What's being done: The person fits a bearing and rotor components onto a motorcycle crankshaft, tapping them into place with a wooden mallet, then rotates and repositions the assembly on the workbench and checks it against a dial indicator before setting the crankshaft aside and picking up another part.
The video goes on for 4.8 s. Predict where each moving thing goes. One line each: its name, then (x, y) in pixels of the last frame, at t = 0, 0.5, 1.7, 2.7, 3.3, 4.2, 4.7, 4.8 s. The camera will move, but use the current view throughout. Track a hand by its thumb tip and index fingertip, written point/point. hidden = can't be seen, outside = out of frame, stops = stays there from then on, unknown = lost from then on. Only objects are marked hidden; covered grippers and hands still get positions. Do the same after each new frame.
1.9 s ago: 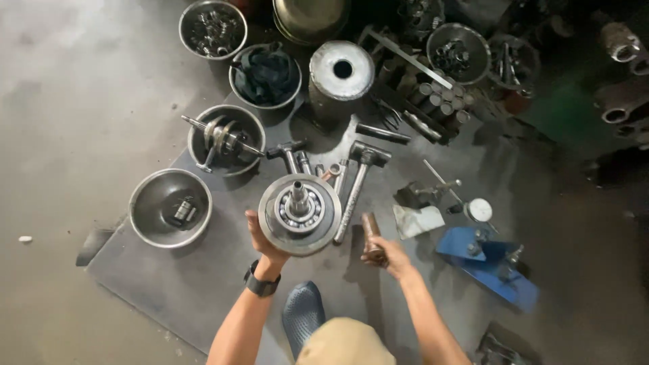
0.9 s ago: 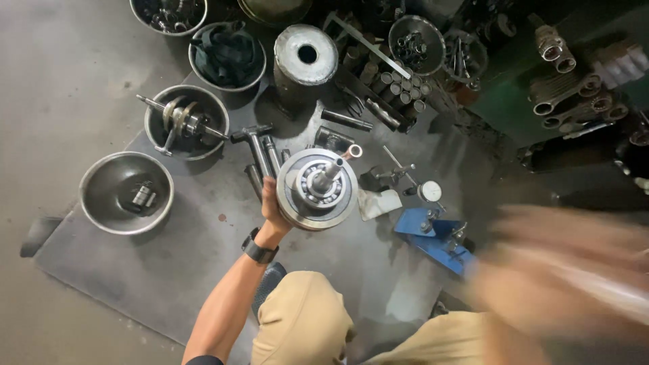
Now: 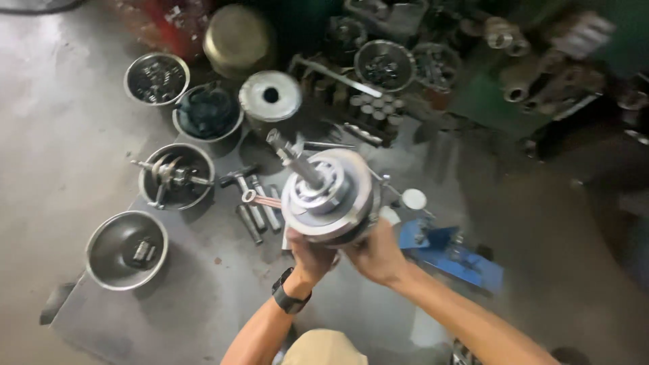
steel crankshaft with copper-coloured connecting rod: (330, 198) (565, 264) (450, 226) (439, 224) (432, 226) stops
left hand: (293, 237)/(329, 193) (571, 297)/(592, 219) (422, 219)/(424, 221) (413, 227)/(402, 211) (418, 232)/(405, 216) stops
right hand: (335, 245)/(333, 223) (543, 294)/(543, 280) (478, 246)/(478, 233) (490, 235)/(486, 233) (476, 240)/(471, 246) stops

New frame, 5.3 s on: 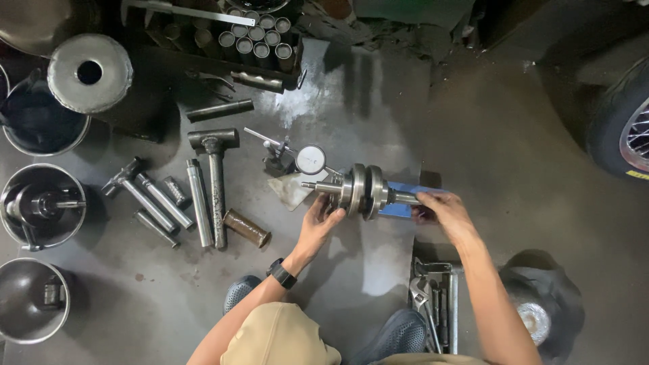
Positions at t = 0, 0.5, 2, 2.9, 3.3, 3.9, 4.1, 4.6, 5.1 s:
steel crankshaft with copper-coloured connecting rod: (364, 192) (365, 194) (374, 202) (375, 195) (408, 253) (394, 220) (401, 203) (381, 193) (379, 193)
dial indicator on magnetic stand: (291, 158) (291, 158) (287, 148) (294, 142) stops
left hand: (342, 212)/(332, 190) (341, 214)/(333, 191) (283, 175)/(255, 147) (275, 215)/(272, 201) (380, 174)/(422, 203) (333, 197)/(347, 174) (343, 200)/(347, 181) (338, 193)/(341, 196) (335, 194)/(339, 196)
right hand: (421, 194)/(415, 199) (420, 196)/(415, 202) (379, 186)/(382, 158) (387, 192)/(389, 176) (492, 253)/(493, 214) (416, 259)/(424, 207) (426, 223)/(439, 159) (424, 193)/(416, 161) (411, 183)/(409, 166)

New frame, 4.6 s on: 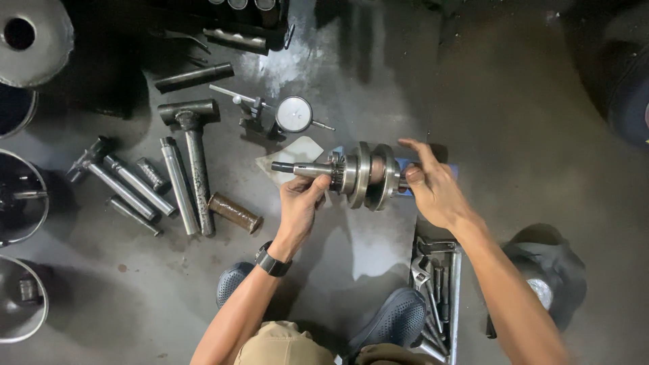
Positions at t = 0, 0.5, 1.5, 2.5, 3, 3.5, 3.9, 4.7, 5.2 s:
steel crankshaft with copper-coloured connecting rod: (370, 176) (368, 177) (360, 183) (353, 169) (366, 187) (372, 184) (369, 184) stops
dial indicator on magnetic stand: (273, 118) (273, 118) (273, 118) (273, 118) (276, 133) (284, 144) stops
left hand: (325, 177)/(329, 181) (323, 178)/(327, 181) (317, 198)/(316, 166) (281, 176)/(273, 152) (281, 148)/(249, 129) (283, 159)/(260, 138) (285, 158)/(261, 134) stops
right hand: (414, 176)/(406, 143) (400, 165)/(399, 148) (385, 211)/(386, 161) (403, 160)/(398, 179) (411, 187)/(406, 194) (415, 182)/(410, 192) (417, 178)/(408, 191) (409, 182)/(405, 194) (414, 180)/(406, 189)

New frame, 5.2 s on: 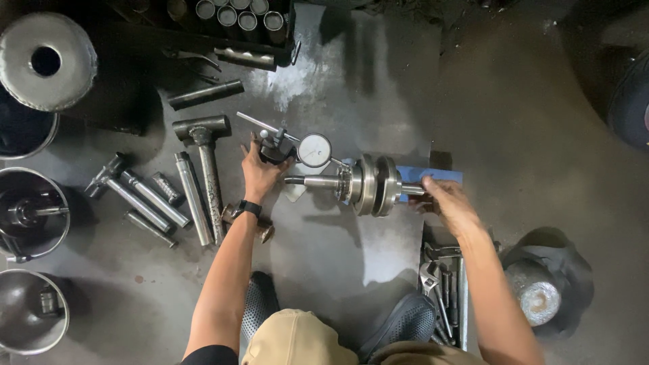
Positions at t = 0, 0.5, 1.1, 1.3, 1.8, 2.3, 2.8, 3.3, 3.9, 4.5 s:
dial indicator on magnetic stand: (288, 147) (287, 147) (288, 148) (287, 147) (287, 147) (285, 147) (285, 147) (285, 145) (285, 146) (288, 129)
left hand: (292, 158)/(262, 132) (291, 160)/(261, 131) (291, 161)/(261, 130) (291, 160)/(262, 131) (293, 165)/(260, 132) (291, 163)/(258, 132) (291, 163)/(258, 132) (292, 162)/(253, 130) (290, 162)/(254, 129) (288, 149)/(245, 121)
right hand: (423, 181)/(415, 191) (414, 196)/(409, 183) (414, 195)/(408, 183) (420, 182)/(414, 197) (423, 182)/(411, 188) (408, 203)/(410, 185) (412, 192)/(409, 191) (426, 175)/(411, 188) (405, 162)/(407, 137) (366, 206)/(374, 188)

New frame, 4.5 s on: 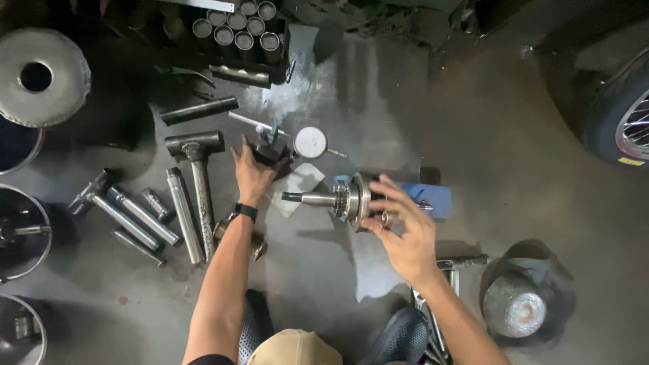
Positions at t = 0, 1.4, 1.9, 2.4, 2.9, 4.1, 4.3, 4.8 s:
steel crankshaft with copper-coloured connecting rod: (365, 202) (339, 343) outside outside outside outside outside outside
dial indicator on magnetic stand: (285, 145) (344, 121) stops
black shaft end cap: hidden (47, 337) (47, 337) outside outside outside outside outside
left hand: (284, 164)/(242, 137) outside outside outside outside outside outside outside
right hand: (361, 223)/(369, 206) (415, 138)/(405, 129) outside outside outside outside outside outside

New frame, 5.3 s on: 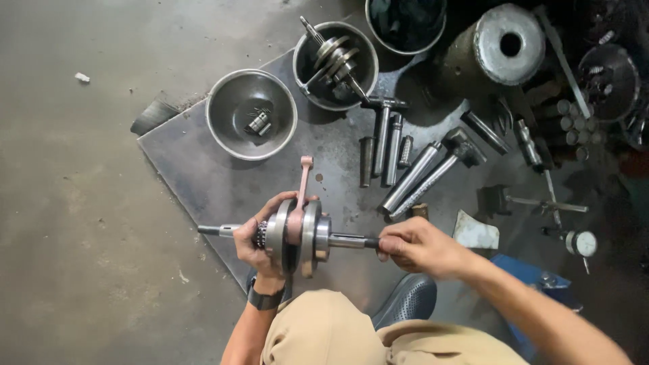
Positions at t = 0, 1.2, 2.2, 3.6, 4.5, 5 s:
steel crankshaft with copper-coloured connecting rod: (297, 237) (279, 220) (327, 246) (319, 253) stops
black shaft end cap: (374, 243) (352, 218) (411, 255) (401, 280) (397, 288) (399, 272)
small steel piston pin: (264, 129) (358, 144) (352, 162) (369, 179) (368, 182) (344, 182)
left hand: (250, 223)/(295, 194) (225, 209)/(270, 177) (272, 230)/(319, 196) (272, 224)/(324, 206) (274, 225)/(323, 209) (270, 235)/(318, 210)
right hand: (383, 242)/(384, 250) (359, 154)/(361, 141) (360, 169)/(357, 155) (387, 184)/(340, 161) (387, 188)/(336, 162) (349, 186)/(350, 176)

